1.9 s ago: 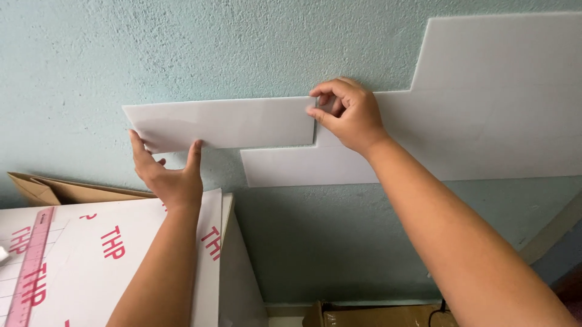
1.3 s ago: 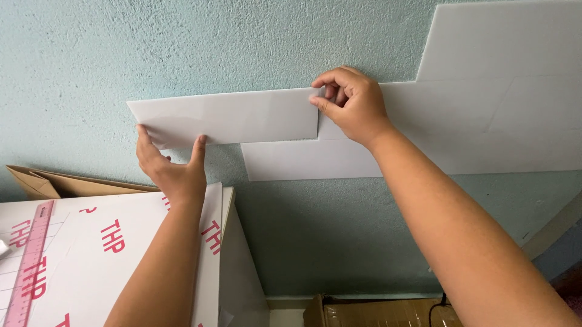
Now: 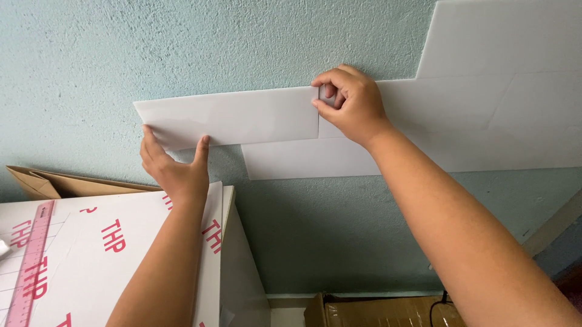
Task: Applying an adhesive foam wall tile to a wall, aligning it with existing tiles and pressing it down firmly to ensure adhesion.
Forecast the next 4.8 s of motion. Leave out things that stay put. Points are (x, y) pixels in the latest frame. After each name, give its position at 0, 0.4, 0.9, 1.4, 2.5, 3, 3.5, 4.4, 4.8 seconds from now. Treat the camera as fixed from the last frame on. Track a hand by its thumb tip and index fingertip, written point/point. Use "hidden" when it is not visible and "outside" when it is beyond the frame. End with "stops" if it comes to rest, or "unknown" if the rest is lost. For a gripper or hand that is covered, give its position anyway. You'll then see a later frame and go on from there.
left hand: (205, 138)/(143, 127) (206, 138)/(142, 126) (205, 137)/(142, 125) (205, 136)/(142, 124) (203, 139)/(135, 126) (187, 133)/(133, 125) (189, 131)/(135, 126) stops
right hand: (319, 102)/(316, 87) (318, 103)/(314, 84) (325, 100)/(316, 87) (332, 97)/(315, 87) (330, 138)/(327, 116) (331, 135)/(324, 119) (334, 134)/(323, 128) stops

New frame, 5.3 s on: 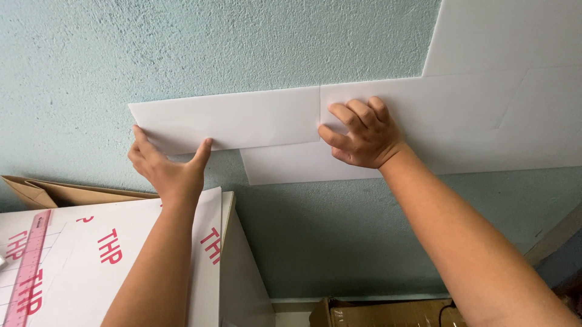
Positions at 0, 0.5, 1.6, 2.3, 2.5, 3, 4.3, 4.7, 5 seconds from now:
left hand: (208, 144)/(134, 128) (221, 148)/(132, 128) (223, 144)/(133, 130) (224, 144)/(133, 129) (225, 143)/(132, 126) (224, 142)/(139, 119) (134, 148)/(134, 143) (165, 144)/(132, 136) (173, 149)/(123, 146)
right hand: (336, 136)/(324, 128) (338, 135)/(326, 129) (336, 135)/(326, 130) (337, 138)/(326, 131) (333, 137)/(324, 114) (331, 135)/(325, 87) (335, 113)/(321, 87) (347, 99)/(321, 79) (338, 110)/(339, 81)

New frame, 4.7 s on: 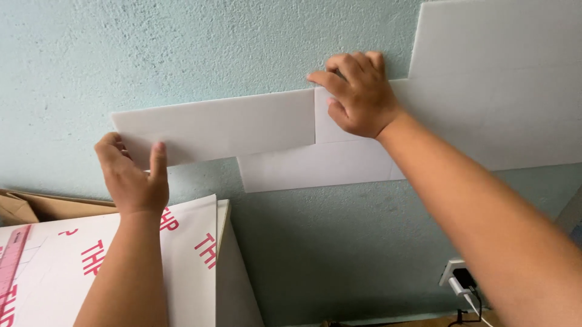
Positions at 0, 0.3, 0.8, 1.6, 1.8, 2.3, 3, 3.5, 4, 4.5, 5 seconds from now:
left hand: (158, 145)/(124, 138) (165, 152)/(113, 146) (170, 143)/(123, 141) (194, 143)/(126, 134) (196, 144)/(128, 135) stops
right hand: (337, 97)/(312, 78) (329, 108)/(329, 80) (328, 108)/(337, 82) (328, 108)/(338, 83) (329, 108)/(338, 83) (329, 108)/(339, 83) (329, 107)/(339, 83) (329, 108)/(339, 84) (328, 112)/(339, 84) (323, 117)/(319, 83) (332, 131)/(309, 118)

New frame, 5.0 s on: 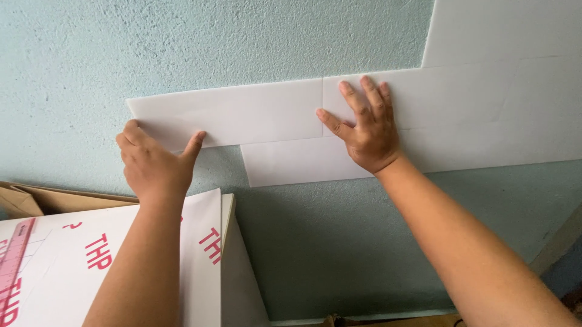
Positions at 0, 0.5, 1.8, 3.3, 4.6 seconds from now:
left hand: (202, 135)/(136, 128) (202, 135)/(138, 127) (202, 135)/(139, 126) (157, 134)/(136, 126) (154, 133)/(136, 125)
right hand: (340, 124)/(317, 110) (338, 126)/(318, 120) (339, 157)/(322, 92) (286, 110)/(295, 123) (247, 154)/(253, 166)

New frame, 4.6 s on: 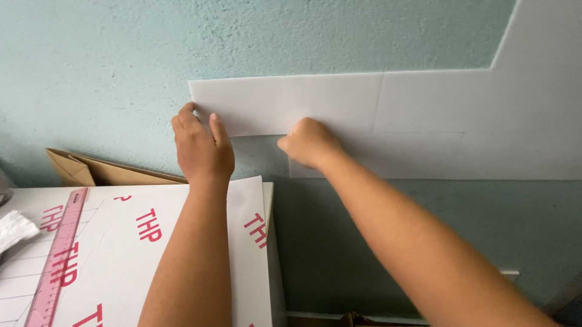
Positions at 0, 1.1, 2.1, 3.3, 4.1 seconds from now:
left hand: (209, 118)/(191, 108) (214, 118)/(194, 108) (216, 121)/(195, 106) (215, 122)/(193, 107) (322, 160)/(316, 109)
right hand: (292, 146)/(297, 158) (364, 88)/(373, 96) (309, 148)/(312, 161) (391, 89)/(386, 105) (397, 93)/(388, 105)

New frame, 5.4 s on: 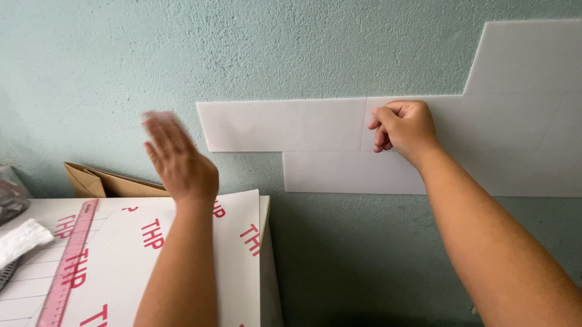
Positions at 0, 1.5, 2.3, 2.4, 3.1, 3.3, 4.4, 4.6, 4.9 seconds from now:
left hand: (185, 161)/(167, 115) (217, 151)/(204, 144) (215, 151)/(200, 147) (216, 151)/(201, 148) (214, 151)/(203, 147) (213, 150)/(202, 147) (213, 147)/(199, 152) (210, 149)/(198, 154) (200, 147)/(189, 146)

